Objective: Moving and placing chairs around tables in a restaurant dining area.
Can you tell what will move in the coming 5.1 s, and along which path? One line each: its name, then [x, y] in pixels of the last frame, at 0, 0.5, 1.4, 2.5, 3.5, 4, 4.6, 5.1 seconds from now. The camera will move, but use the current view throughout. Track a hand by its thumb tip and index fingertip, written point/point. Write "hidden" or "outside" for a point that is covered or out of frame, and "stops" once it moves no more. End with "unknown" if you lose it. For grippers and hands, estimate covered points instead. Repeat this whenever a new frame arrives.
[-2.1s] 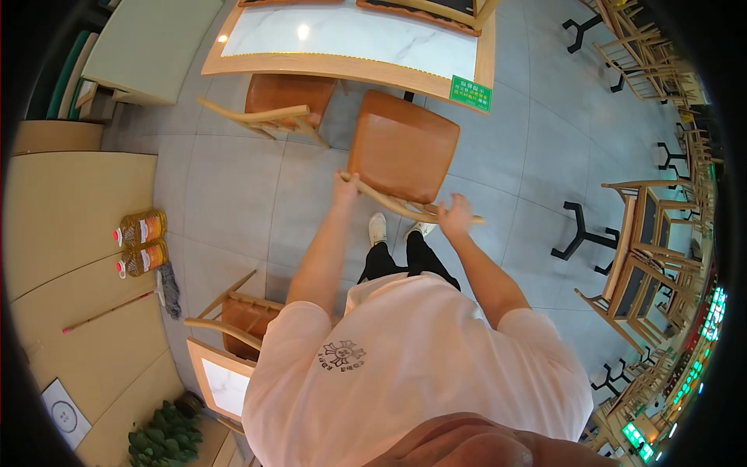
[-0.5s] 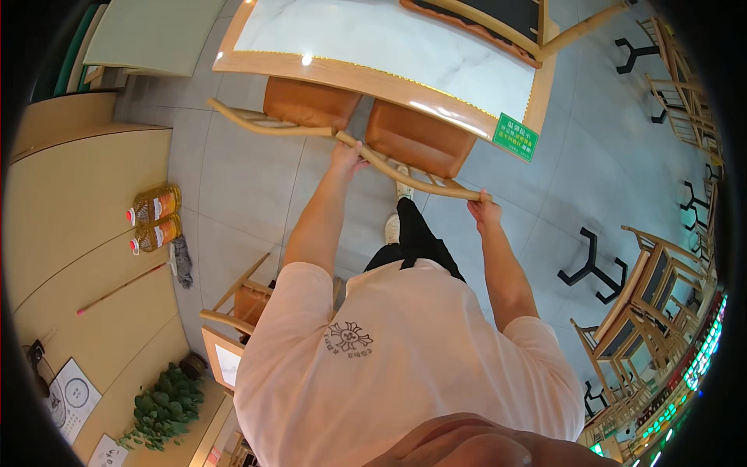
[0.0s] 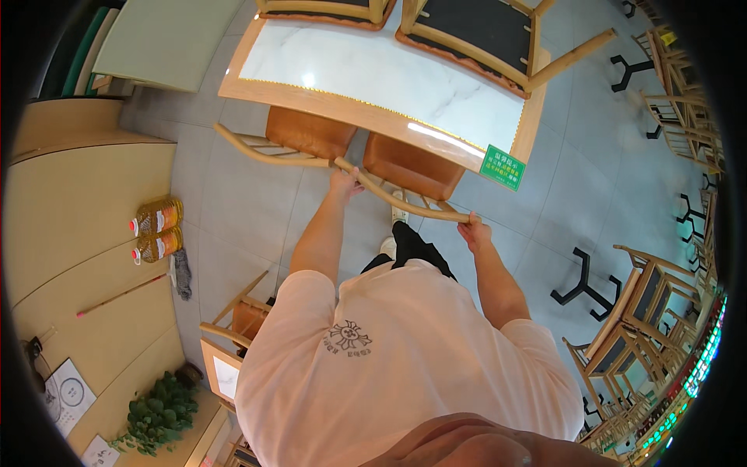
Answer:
wooden chair with brown seat: [410, 176] [411, 177] [379, 156] stops
left hand: [357, 168]/[348, 163] [329, 243]/[331, 246] [256, 257]/[260, 256] [199, 232]/[203, 233] [162, 142]/[165, 142] [171, 112]/[175, 110] [191, 62]/[195, 61] [214, 1]/[215, 3]
right hand: [472, 211]/[468, 216] [474, 211]/[470, 221] [365, 174]/[370, 158] [254, 124]/[267, 127] [242, 148]/[242, 159] [249, 104]/[247, 110] [263, 57]/[260, 60] [252, 45]/[250, 47]

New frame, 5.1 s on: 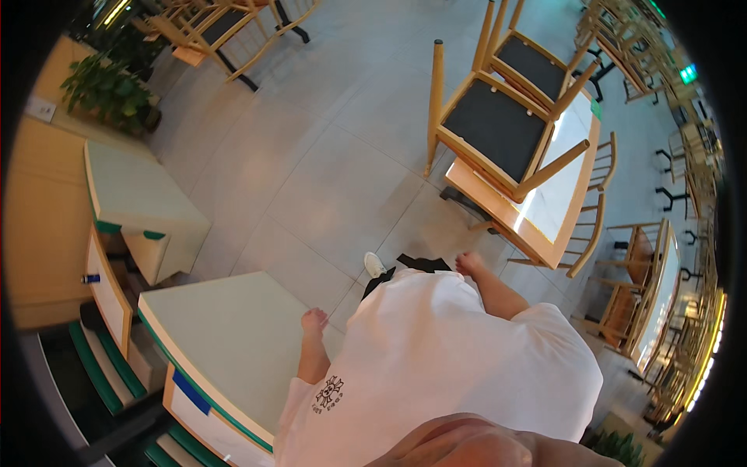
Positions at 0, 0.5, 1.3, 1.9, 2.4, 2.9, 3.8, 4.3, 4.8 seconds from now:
wooden chair with brown seat: [493, 131] [493, 131] [493, 131] [493, 131] [493, 131] [493, 131] [495, 129] [496, 124] [471, 141]
left hand: [317, 309]/[318, 309] [309, 277]/[312, 277] [284, 200]/[287, 202] [316, 136]/[315, 139] [380, 102]/[383, 104] [420, 130]/[442, 117] [435, 139]/[442, 134] [445, 139]/[448, 136] [424, 124]/[431, 116]
right hand: [458, 256]/[456, 260] [447, 258]/[446, 263] [394, 169]/[394, 177] [407, 252]/[404, 252] [392, 211]/[388, 211] [336, 229]/[332, 227] [365, 249]/[360, 247] [367, 240]/[363, 239] [383, 252]/[384, 238]

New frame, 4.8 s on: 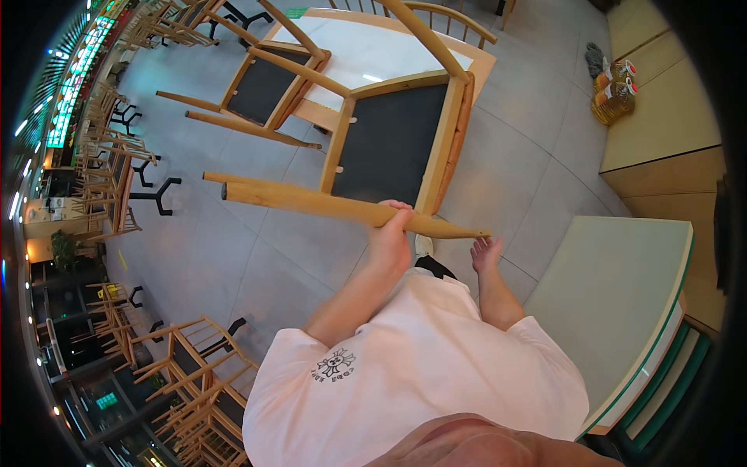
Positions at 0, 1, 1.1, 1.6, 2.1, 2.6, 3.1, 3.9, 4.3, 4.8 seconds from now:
wooden chair with brown seat: [391, 149] [370, 235] [366, 242] [355, 249] [358, 229] [369, 217] [359, 213] [368, 188] [370, 174] [370, 167]
left hand: [409, 212]/[398, 204] [334, 307]/[327, 298] [331, 306]/[327, 297] [321, 267]/[322, 268] [315, 243]/[315, 246] [334, 240]/[354, 237] [314, 232]/[315, 228] [322, 199]/[321, 198] [331, 180]/[329, 176] [337, 169]/[333, 166]
right hand: [498, 235]/[481, 234] [545, 326]/[524, 320] [545, 327]/[524, 320] [504, 274]/[495, 276] [373, 248]/[387, 246] [335, 238]/[345, 233] [399, 271]/[405, 279] [407, 238]/[405, 243] [416, 218]/[414, 226] [422, 206]/[420, 214]

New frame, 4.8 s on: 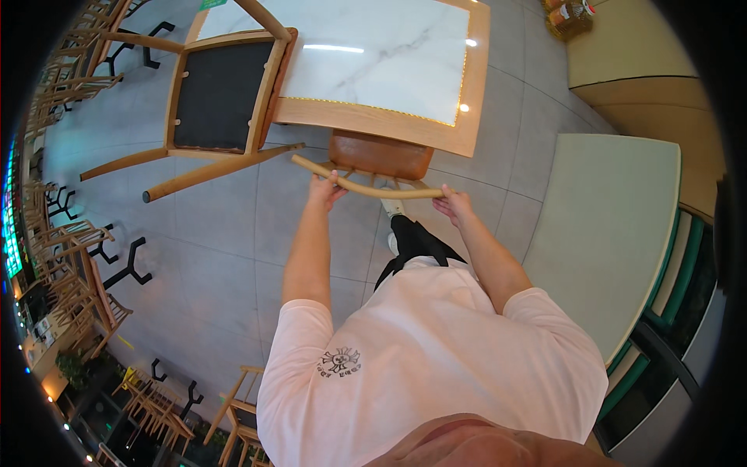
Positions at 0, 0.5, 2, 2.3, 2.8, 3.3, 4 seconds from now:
left hand: [337, 172]/[327, 168] [335, 205]/[336, 205] [280, 264]/[282, 261] [263, 222]/[253, 210] [269, 163]/[247, 148] [267, 150]/[259, 143] [236, 150]/[233, 152]
right hand: [444, 185]/[440, 191] [444, 186]/[440, 194] [405, 218]/[407, 221] [355, 184]/[365, 174] [368, 189]/[374, 182] stops

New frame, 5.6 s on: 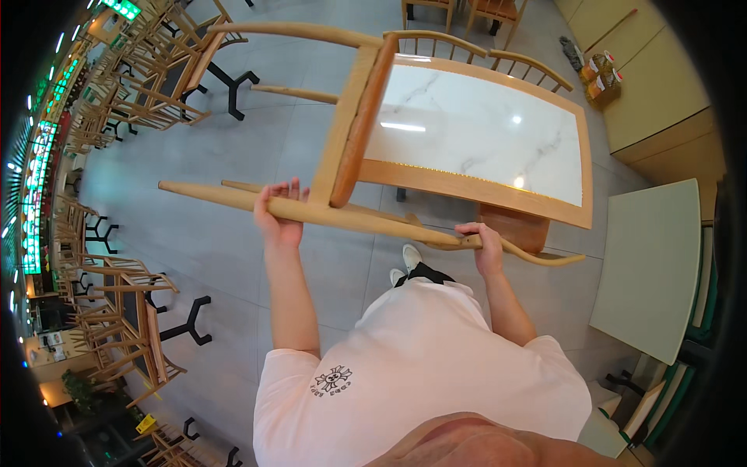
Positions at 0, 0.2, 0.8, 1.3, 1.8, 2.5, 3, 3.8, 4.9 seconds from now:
wooden chair with brown seat: [350, 140] [332, 137] [304, 171] [287, 243] [292, 277] [371, 259] [417, 241] [406, 235] [412, 216]
left hand: [270, 186]/[280, 187] [248, 190]/[255, 192] [239, 242]/[246, 250] [256, 302]/[263, 309] [272, 326]/[277, 333] [323, 306]/[344, 298] [386, 276]/[404, 277] [356, 265]/[358, 264] [354, 225]/[355, 227]
right hand: [486, 225]/[467, 230] [476, 216]/[457, 224] [441, 225]/[438, 236] [397, 300]/[397, 306] [371, 354]/[375, 356] [412, 295]/[413, 298] [387, 258]/[401, 263] [447, 293]/[446, 301] [447, 246]/[443, 253]

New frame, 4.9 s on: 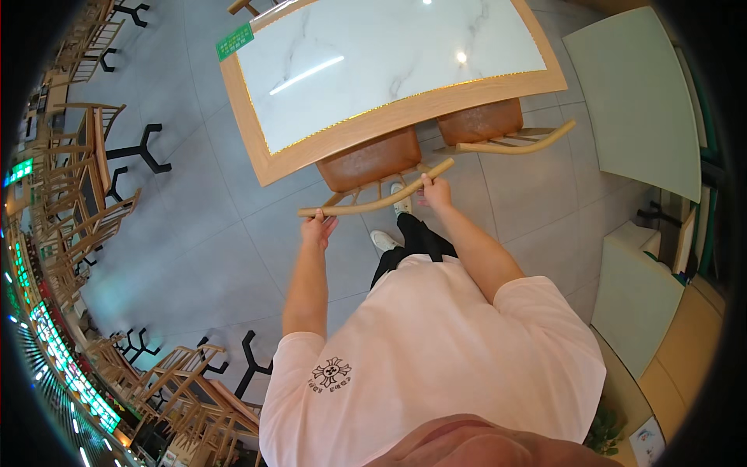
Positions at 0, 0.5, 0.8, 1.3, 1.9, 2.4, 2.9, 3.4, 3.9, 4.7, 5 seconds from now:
wooden chair with brown seat: [370, 167] [370, 166] [395, 156] [395, 156] [395, 156] [395, 156] hidden hidden hidden hidden hidden
left hand: [320, 208]/[323, 208] [319, 204]/[325, 207] [334, 204]/[335, 215] [368, 200]/[365, 204] [418, 218]/[415, 218] [450, 229]/[446, 228] [502, 238]/[498, 236] [524, 248]/[522, 246] [534, 259]/[531, 257] [542, 319]/[540, 316] [542, 337]/[540, 334]
right hand: [422, 175]/[422, 183] [420, 169]/[424, 183] [443, 194]/[443, 200] [407, 330]/[402, 323] [426, 370]/[423, 364] [450, 387]/[449, 380] [488, 385]/[487, 381] [522, 376]/[523, 374] [507, 383]/[504, 382] [505, 386]/[499, 387] [505, 387]/[499, 389]

